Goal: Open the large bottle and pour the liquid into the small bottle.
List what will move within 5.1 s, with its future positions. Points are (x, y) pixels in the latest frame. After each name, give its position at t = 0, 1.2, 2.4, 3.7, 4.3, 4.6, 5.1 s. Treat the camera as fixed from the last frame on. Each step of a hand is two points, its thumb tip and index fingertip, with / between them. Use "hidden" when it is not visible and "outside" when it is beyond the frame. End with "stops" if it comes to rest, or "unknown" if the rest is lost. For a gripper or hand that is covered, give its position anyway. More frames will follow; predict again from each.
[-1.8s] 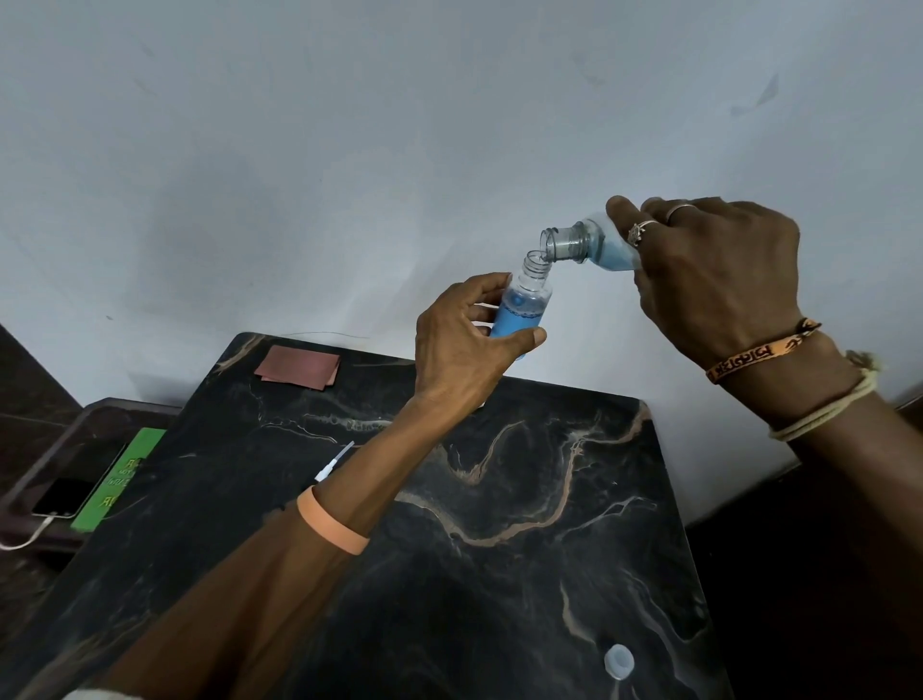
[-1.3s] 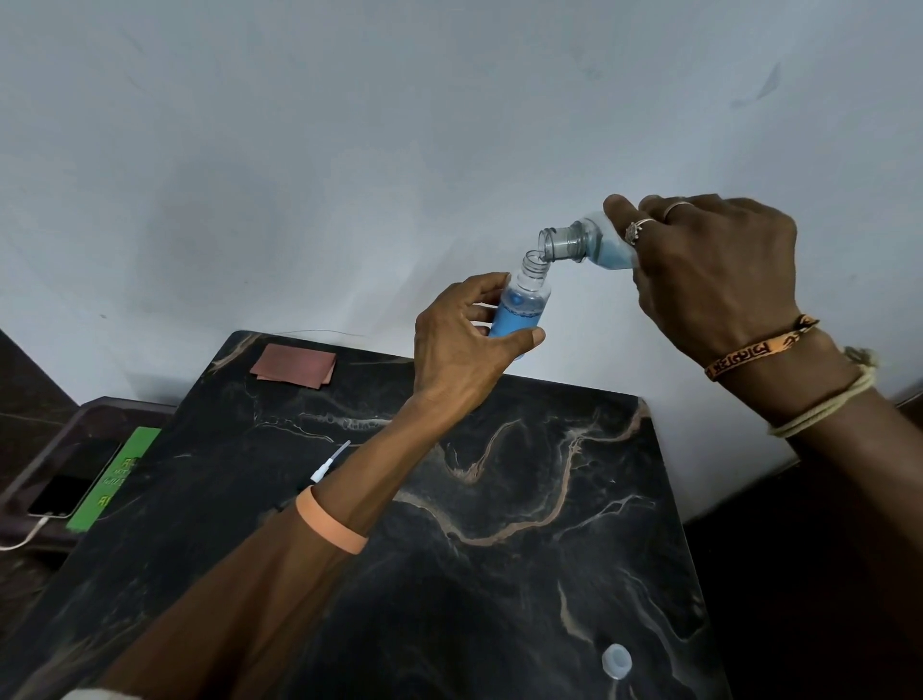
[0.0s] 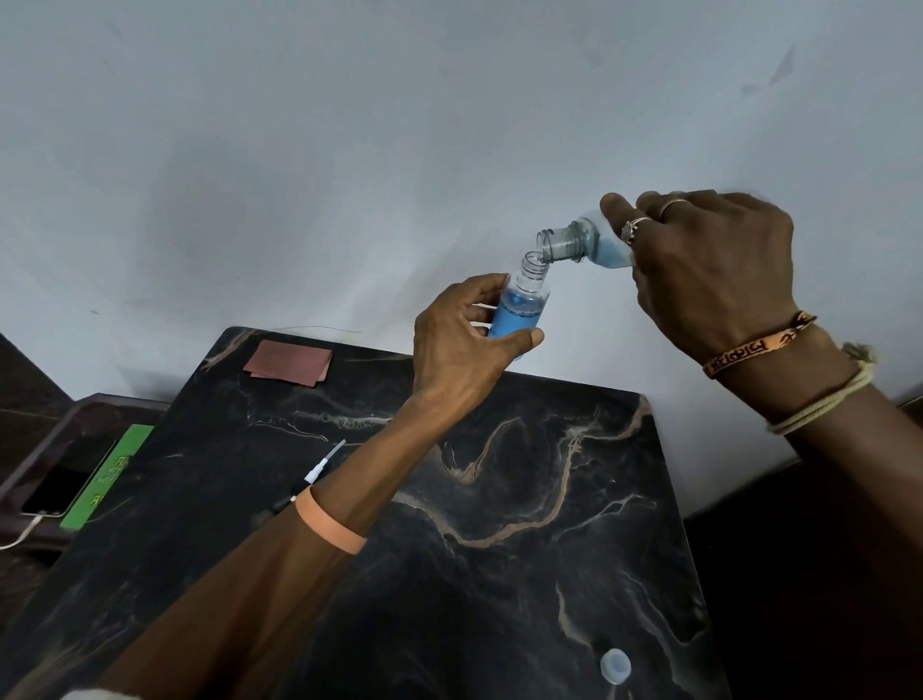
large clear mouthwash bottle: (611, 242) (610, 251) (607, 249) (603, 253) (584, 328) (569, 364) (476, 465)
small clear bottle: (519, 306) (521, 313) (518, 315) (515, 317) (500, 336) (491, 354) (433, 446)
left hand: (540, 326)/(506, 278) (540, 332)/(509, 286) (538, 336)/(506, 288) (534, 339)/(502, 290) (519, 359)/(487, 312) (512, 379)/(483, 333) (447, 476)/(429, 430)
right hand: (647, 231)/(626, 177) (652, 237)/(627, 190) (650, 228)/(620, 183) (648, 234)/(613, 187) (571, 345)/(585, 290) (554, 377)/(572, 328) (470, 488)/(477, 454)

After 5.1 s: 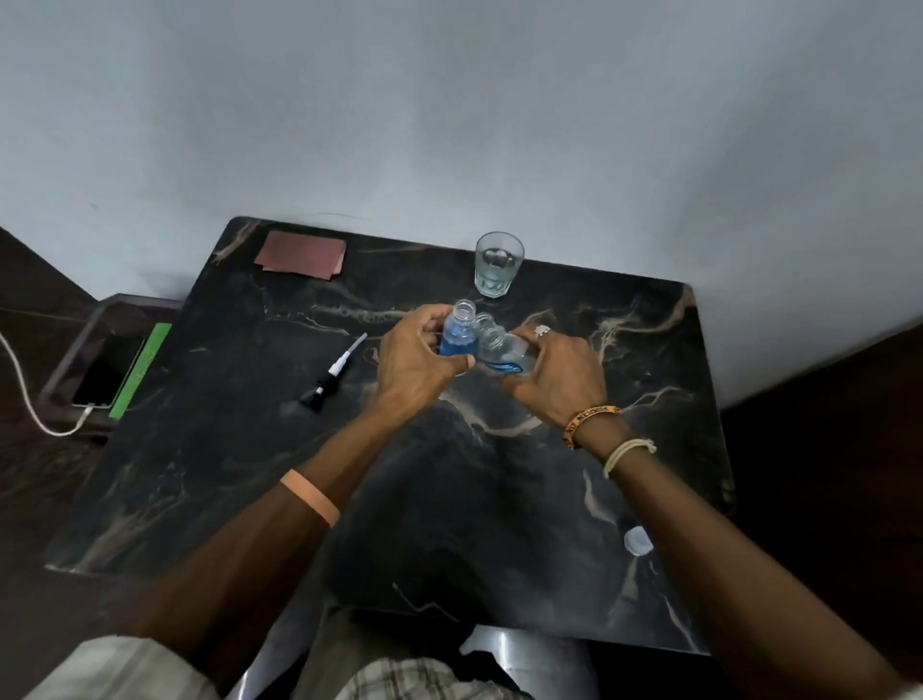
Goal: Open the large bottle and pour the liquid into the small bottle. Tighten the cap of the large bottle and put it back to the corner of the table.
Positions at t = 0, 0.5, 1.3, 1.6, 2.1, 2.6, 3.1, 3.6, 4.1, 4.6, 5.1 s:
large clear mouthwash bottle: (506, 352) (451, 393) (583, 392) (663, 420) (659, 440) (674, 432) (670, 426) (668, 429) (664, 427) stops
small clear bottle: (459, 333) (415, 374) (418, 384) stops
translucent white screw cap: (637, 541) (637, 541) (637, 541) (637, 541) (637, 541) (651, 540) (710, 416) stops
left hand: (475, 364)/(455, 317) (431, 398)/(415, 369) (553, 434)/(568, 367) (622, 445)/(652, 395) (619, 457)/(648, 412) (705, 464)/(681, 388) (679, 433)/(685, 415) (685, 439)/(686, 417) (681, 436)/(681, 415) (680, 434)/(678, 408) (676, 440)/(672, 415)
right hand: (499, 375)/(507, 342) (455, 412)/(454, 389) (565, 402)/(589, 382) (642, 425)/(671, 416) (630, 452)/(684, 438) (646, 545)/(643, 520) (702, 413)/(693, 388) (708, 421)/(698, 416) (696, 418)/(702, 390) (679, 419)/(705, 392) (690, 420)/(695, 399)

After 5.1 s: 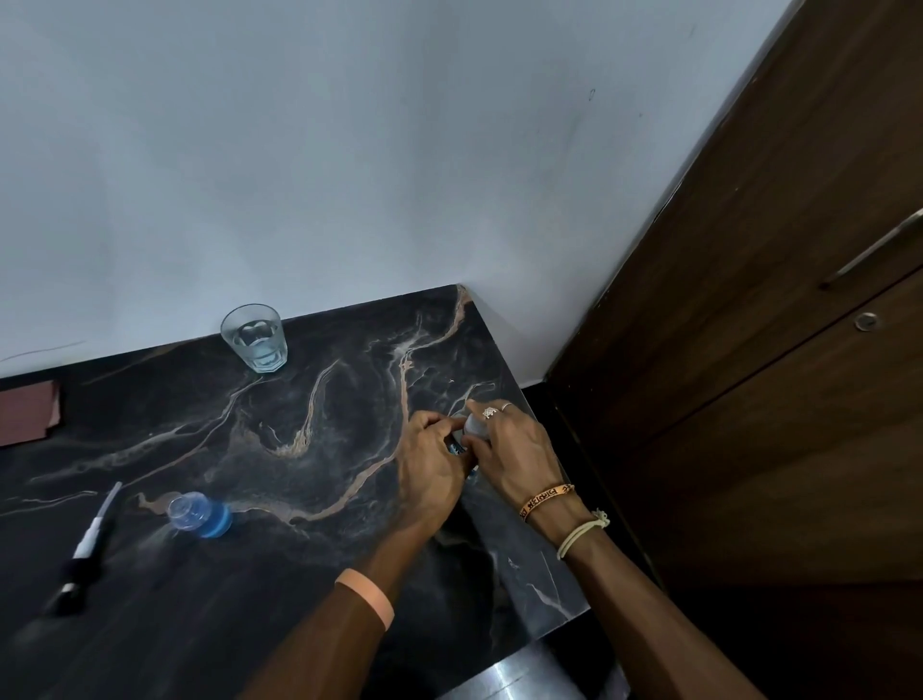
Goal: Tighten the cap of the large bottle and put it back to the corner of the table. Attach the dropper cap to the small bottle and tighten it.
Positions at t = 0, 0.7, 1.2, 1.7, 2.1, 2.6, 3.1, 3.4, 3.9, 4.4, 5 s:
translucent white screw cap: (476, 426) (476, 425) (476, 426) (475, 427) (473, 426) (467, 428) (472, 424) (470, 425) (468, 426) (432, 436) hidden
left hand: (472, 446)/(462, 424) (466, 446)/(460, 424) (471, 443)/(460, 421) (477, 445)/(462, 423) (482, 446)/(465, 427) (485, 441)/(463, 420) (481, 447)/(463, 417) (480, 457)/(462, 416) (430, 493)/(397, 448) (270, 624)/(259, 602) (25, 594)/(20, 573)
right hand: (467, 429)/(466, 405) (465, 427)/(464, 398) (470, 428)/(466, 408) (475, 427)/(463, 404) (477, 428)/(467, 426) (471, 437)/(465, 439) (466, 429)/(459, 422) (463, 429)/(454, 419) (439, 442)/(470, 381) (254, 525)/(278, 474) (47, 585)/(74, 562)

